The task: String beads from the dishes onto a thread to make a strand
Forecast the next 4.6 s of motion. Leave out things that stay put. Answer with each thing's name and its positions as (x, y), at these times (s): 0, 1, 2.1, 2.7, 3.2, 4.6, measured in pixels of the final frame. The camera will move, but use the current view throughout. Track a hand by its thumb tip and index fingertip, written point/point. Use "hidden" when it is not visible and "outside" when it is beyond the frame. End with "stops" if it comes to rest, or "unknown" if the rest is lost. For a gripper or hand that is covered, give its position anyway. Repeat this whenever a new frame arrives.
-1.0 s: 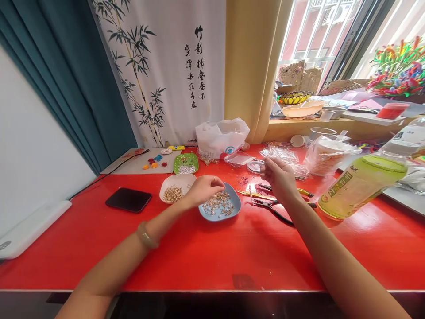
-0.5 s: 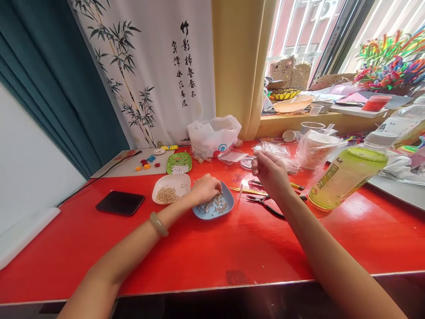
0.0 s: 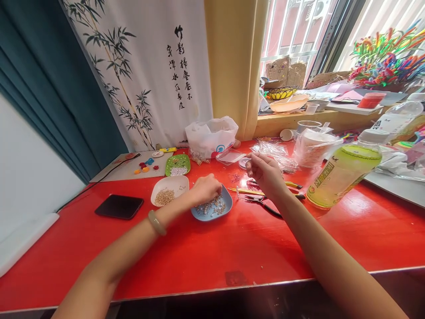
thin thread strung with small beads: (237, 191) (232, 192) (213, 196) (212, 197) (212, 197) (220, 212)
left hand: (217, 192)/(220, 194) (212, 182)/(209, 181) (210, 185)/(210, 184) (210, 185)/(209, 185) (210, 186)/(210, 185) (226, 196)/(229, 198)
right hand: (252, 156)/(248, 158) (226, 173)/(225, 178) (216, 192)/(217, 198) (216, 192)/(217, 198) (214, 189)/(216, 198) (234, 167)/(235, 170)

